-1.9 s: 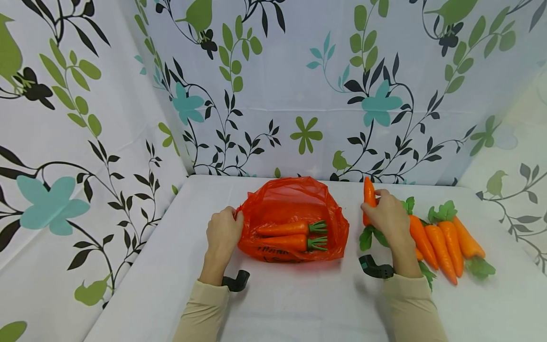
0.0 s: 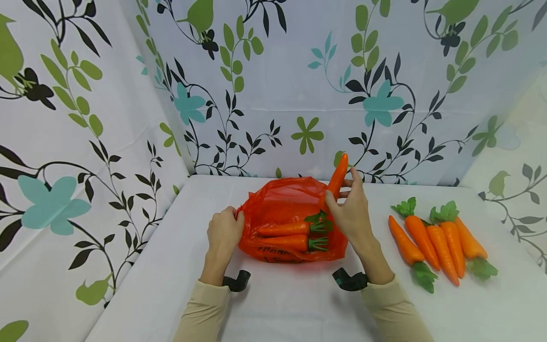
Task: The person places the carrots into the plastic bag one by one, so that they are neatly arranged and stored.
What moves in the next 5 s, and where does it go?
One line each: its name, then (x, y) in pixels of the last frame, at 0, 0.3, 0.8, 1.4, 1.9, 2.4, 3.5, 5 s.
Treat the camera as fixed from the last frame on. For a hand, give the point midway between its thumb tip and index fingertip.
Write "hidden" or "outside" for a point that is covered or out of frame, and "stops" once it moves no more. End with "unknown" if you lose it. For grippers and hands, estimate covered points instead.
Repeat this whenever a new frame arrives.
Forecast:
orange toy carrot with green leaves: (336, 183) (330, 184) (321, 188) (300, 198) (286, 207) (284, 211) (281, 219) (288, 216)
right hand: (336, 179) (328, 182) (316, 189) (299, 204) (289, 212) (287, 214) (283, 216) (322, 199)

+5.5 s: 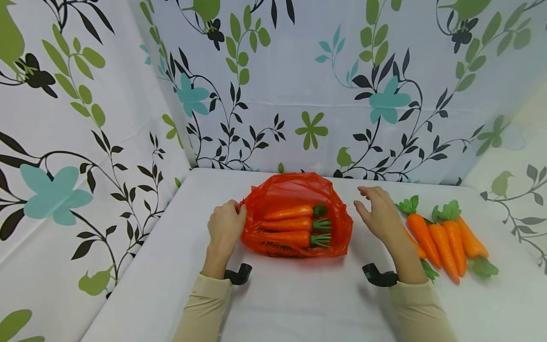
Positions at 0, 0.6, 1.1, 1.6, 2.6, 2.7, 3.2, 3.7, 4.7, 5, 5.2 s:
orange toy carrot with green leaves: (415, 246) (415, 246) (415, 246) (415, 246) hidden hidden hidden (401, 234) (393, 208) (392, 205) (389, 196)
right hand: (352, 196) (377, 199) (387, 206) (396, 221) unknown

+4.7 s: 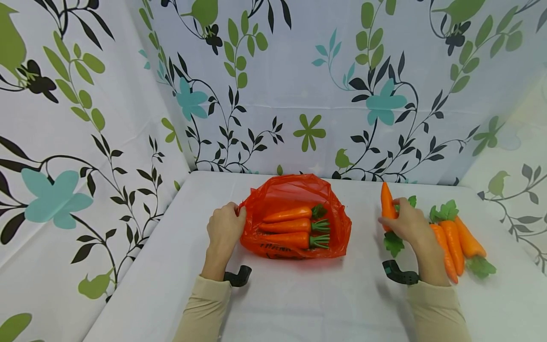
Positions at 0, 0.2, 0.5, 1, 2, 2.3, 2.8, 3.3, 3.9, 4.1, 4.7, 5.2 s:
orange toy carrot with green leaves: (388, 208) (387, 204) (384, 196) (379, 189) (361, 179) (351, 175) (336, 168) (329, 166) (320, 179) (317, 183) (306, 190) (293, 191)
right hand: (383, 211) (382, 207) (379, 201) (373, 193) (356, 183) (346, 179) (332, 176) (323, 174) (311, 184) (307, 187) (302, 191) (298, 198)

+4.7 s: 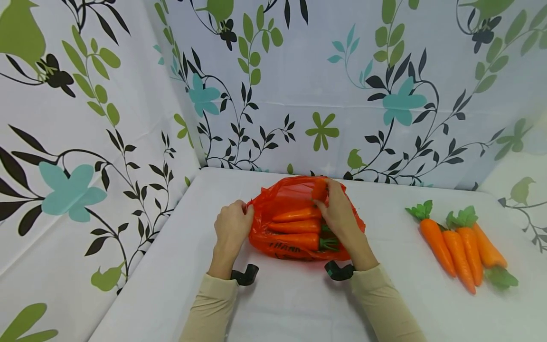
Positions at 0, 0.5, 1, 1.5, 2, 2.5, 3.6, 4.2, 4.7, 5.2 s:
orange toy carrot with green leaves: (320, 191) (306, 192) (298, 195) (298, 196) (298, 201) (298, 204) (299, 202) stops
right hand: (313, 191) (309, 198) (305, 198) (305, 197) (303, 200) (305, 202) (304, 198) (309, 194) (322, 194) (340, 195)

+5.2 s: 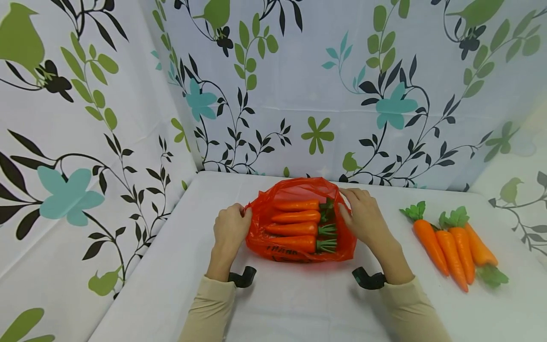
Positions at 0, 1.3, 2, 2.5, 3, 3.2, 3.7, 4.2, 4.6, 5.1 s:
orange toy carrot with green leaves: (430, 245) (430, 245) (430, 245) (430, 245) (428, 243) (428, 243) (423, 243) (422, 243) (422, 240) (416, 231)
right hand: (335, 197) (397, 201) (418, 210) (420, 223) (418, 229) (417, 230) (413, 230) (413, 231) (412, 225) (409, 217)

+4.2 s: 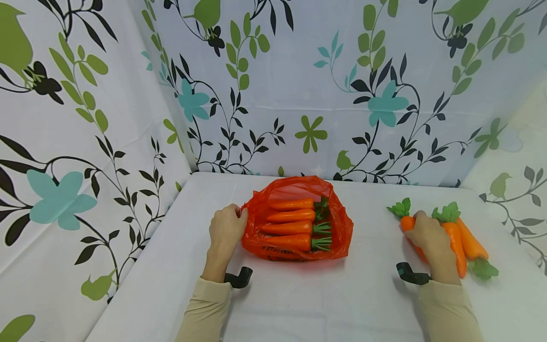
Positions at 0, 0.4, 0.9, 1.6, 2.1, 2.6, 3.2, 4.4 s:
orange toy carrot with green leaves: (415, 238) (415, 235) (409, 227) (403, 219) (396, 214) (390, 211) (383, 209) (356, 207)
right hand: (406, 227) (406, 221) (402, 213) (397, 205) (393, 199) (385, 196) (377, 192) (347, 200)

